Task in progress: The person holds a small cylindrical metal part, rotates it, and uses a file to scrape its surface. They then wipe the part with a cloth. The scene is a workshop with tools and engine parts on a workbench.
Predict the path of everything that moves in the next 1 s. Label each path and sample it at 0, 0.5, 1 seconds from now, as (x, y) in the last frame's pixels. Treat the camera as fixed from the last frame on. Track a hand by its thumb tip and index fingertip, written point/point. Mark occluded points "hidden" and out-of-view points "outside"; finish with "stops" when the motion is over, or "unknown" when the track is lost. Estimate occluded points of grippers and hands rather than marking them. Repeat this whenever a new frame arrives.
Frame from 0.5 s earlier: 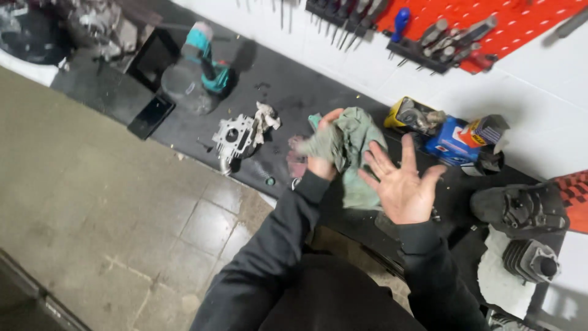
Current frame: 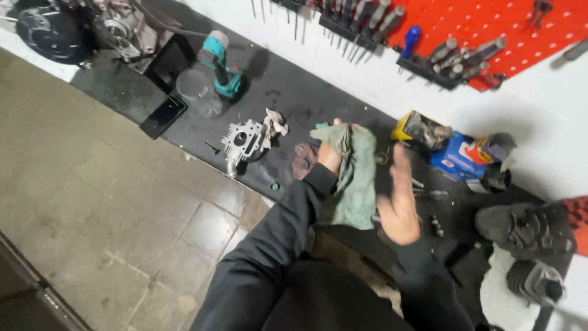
pale green cloth rag: (352, 175) (395, 171) (376, 180)
small cylindrical metal piston: hidden (301, 195) (286, 206)
left hand: (346, 123)/(363, 130) (240, 168)/(285, 146) (115, 185)/(145, 142)
right hand: (376, 190)/(392, 146) (413, 137)/(423, 133) (291, 207)/(288, 195)

